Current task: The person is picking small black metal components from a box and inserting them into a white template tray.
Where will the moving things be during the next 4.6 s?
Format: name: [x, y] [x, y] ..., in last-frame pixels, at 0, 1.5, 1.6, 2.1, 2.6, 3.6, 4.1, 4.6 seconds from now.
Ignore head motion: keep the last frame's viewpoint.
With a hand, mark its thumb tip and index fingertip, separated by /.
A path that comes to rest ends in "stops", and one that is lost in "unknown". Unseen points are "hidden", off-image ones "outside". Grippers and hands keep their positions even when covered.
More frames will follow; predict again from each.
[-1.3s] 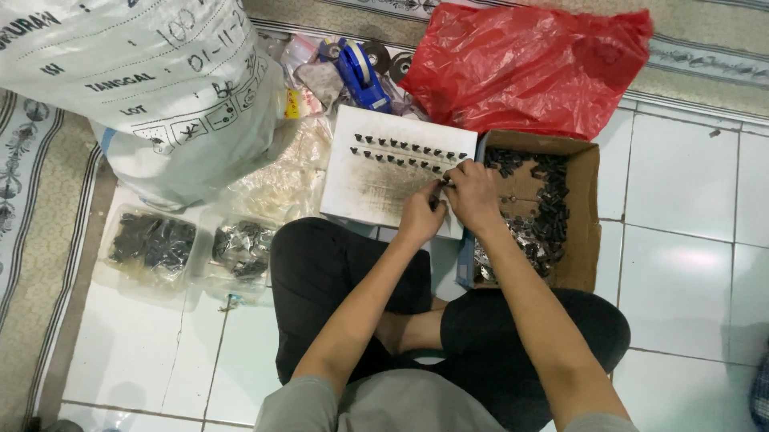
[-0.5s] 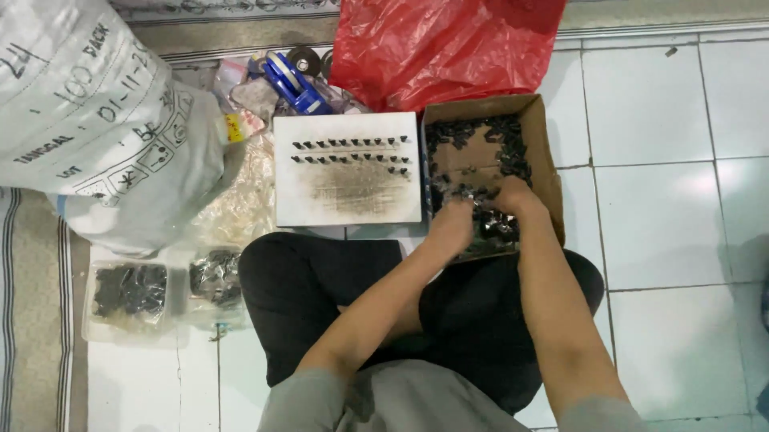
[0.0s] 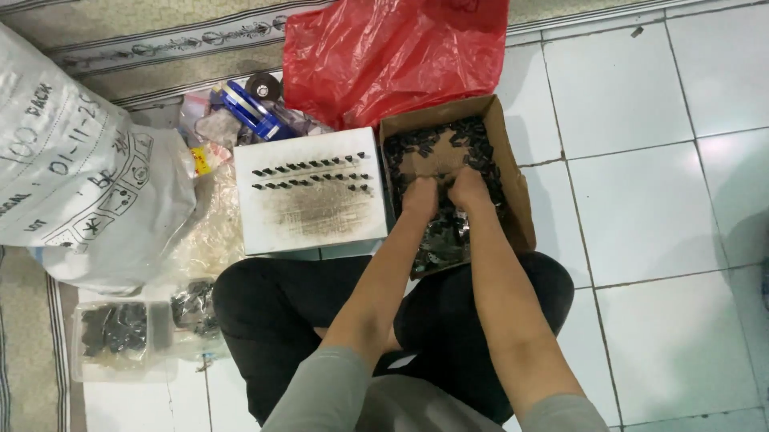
small black metal component: hidden hidden hidden hidden hidden [312, 305] [341, 298] [333, 266]
left hand: [428, 198]/[426, 204] [453, 162]/[449, 161] [455, 161]/[451, 158] [444, 166]/[442, 170] [382, 212]/[386, 203] [306, 311]/[306, 297] [332, 304]/[335, 294] [334, 263]/[336, 253]
right hand: [454, 190]/[451, 189] [455, 166]/[454, 167] [455, 166]/[455, 166] [466, 179]/[462, 188] [425, 183]/[430, 182] [323, 298]/[322, 300] [350, 294]/[353, 292] [337, 277]/[334, 266]

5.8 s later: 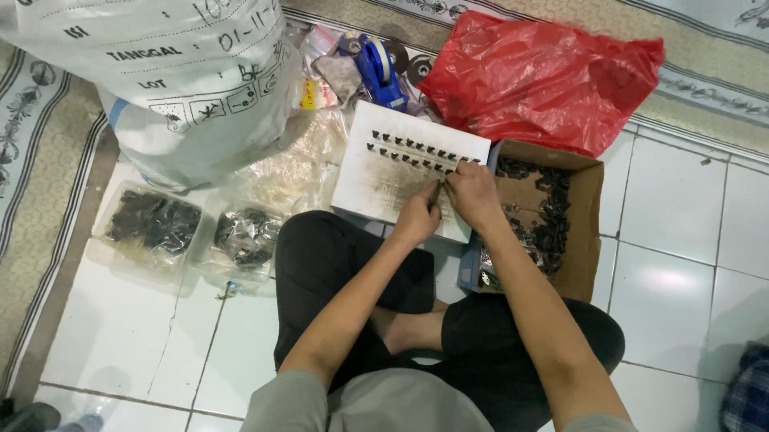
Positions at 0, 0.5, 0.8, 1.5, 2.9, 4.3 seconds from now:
small black metal component: [442, 181] [442, 182] [442, 182] [459, 177] stops
left hand: [436, 204]/[436, 181] [436, 204]/[436, 181] [436, 204]/[434, 182] [525, 230]/[528, 220] [528, 184]/[527, 187] [539, 175]/[531, 170]
right hand: [449, 181]/[454, 189] [448, 187]/[450, 185] [449, 188]/[450, 184] [547, 241]/[551, 236] [540, 213]/[535, 212] [497, 217]/[495, 222]

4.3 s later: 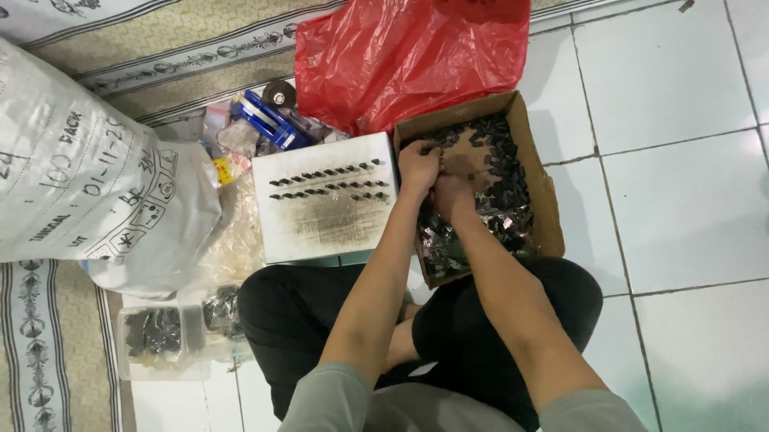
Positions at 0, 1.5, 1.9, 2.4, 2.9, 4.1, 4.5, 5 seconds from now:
small black metal component: hidden [372, 225] [359, 233] [357, 243] [349, 248] [341, 225] [343, 189] [343, 190]
left hand: [436, 147]/[433, 144] [352, 241]/[354, 233] [341, 246]/[344, 235] [340, 255]/[344, 247] [325, 270]/[323, 251] [326, 242]/[326, 227] [325, 230]/[315, 201] [336, 224]/[324, 195]
right hand: [444, 195]/[444, 202] [369, 230]/[370, 231] [354, 247]/[351, 238] [350, 256]/[343, 258] [350, 254]/[349, 250] [334, 231]/[331, 224] [337, 190]/[337, 191] [347, 194]/[343, 189]

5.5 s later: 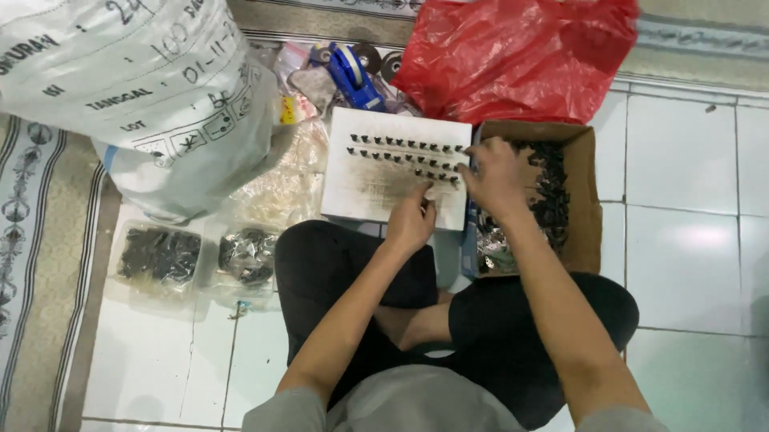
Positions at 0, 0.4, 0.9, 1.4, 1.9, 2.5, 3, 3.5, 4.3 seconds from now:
left hand: [431, 203]/[429, 183] [498, 226]/[498, 221] [491, 185]/[489, 190] [500, 182]/[496, 186] [506, 185]/[506, 194] [515, 174]/[512, 187] [516, 185]/[509, 187] [525, 182]/[517, 183] [524, 189]/[514, 187]
right hand: [460, 167]/[468, 155] [523, 217]/[524, 208] [514, 188]/[512, 190] [512, 181]/[508, 188] [521, 181]/[518, 187] [529, 189]/[530, 187] [523, 188]/[519, 180] [517, 191]/[518, 187] [545, 185]/[550, 185]

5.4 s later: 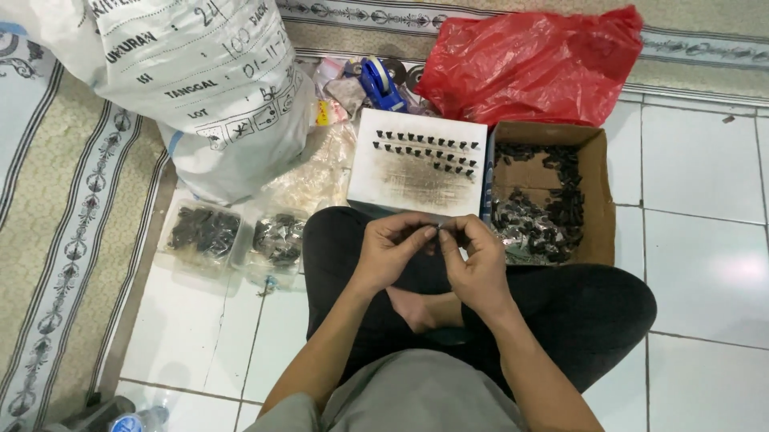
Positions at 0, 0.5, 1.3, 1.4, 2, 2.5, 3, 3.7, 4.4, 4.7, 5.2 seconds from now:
small black metal component: [437, 227] [434, 222] [418, 165] [418, 165] [426, 160] stops
left hand: [438, 229]/[439, 222] [429, 216]/[437, 221] [411, 189]/[409, 168] [412, 188]/[409, 169] [408, 186]/[405, 166] [510, 213]/[511, 205] [524, 189]/[521, 196] [535, 189]/[537, 187] [529, 184]/[528, 182] [526, 186]/[525, 183] [518, 181]/[517, 181]
right hand: [445, 231]/[438, 230] [440, 226]/[438, 212] [428, 166]/[426, 165] [426, 166]/[426, 167] [429, 171]/[432, 159] [549, 210]/[554, 205] [557, 202]/[554, 196] [544, 193]/[541, 192] [527, 194]/[530, 195] [525, 188]/[529, 189] [522, 184]/[525, 187]

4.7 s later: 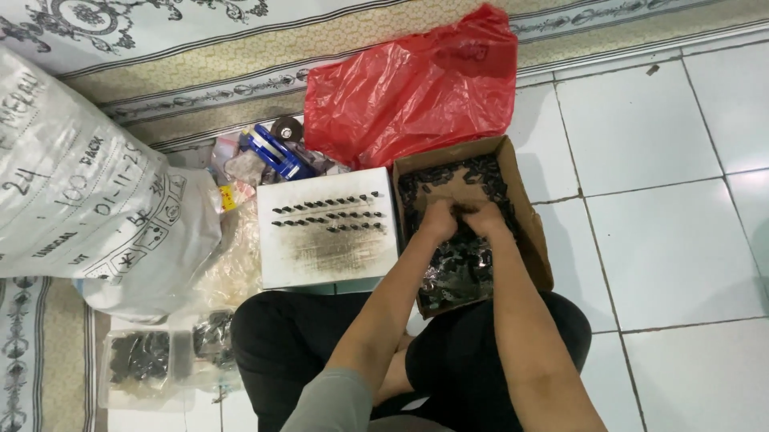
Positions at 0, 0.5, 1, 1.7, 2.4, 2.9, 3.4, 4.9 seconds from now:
small black metal component: hidden hidden hidden [398, 285] [340, 320] [339, 326] [333, 313] [325, 228]
left hand: [456, 215]/[457, 208] [449, 209]/[450, 206] [450, 210]/[452, 221] [388, 303]/[391, 290] [332, 320]/[339, 312] [335, 325]/[339, 327] [329, 311]/[334, 312] [322, 252]/[316, 228]
right hand: [459, 214]/[468, 209] [455, 211]/[463, 208] [472, 204]/[471, 209] [407, 277]/[404, 272] [350, 316]/[346, 326] [344, 329]/[340, 333] [338, 314]/[336, 315] [339, 227]/[334, 221]

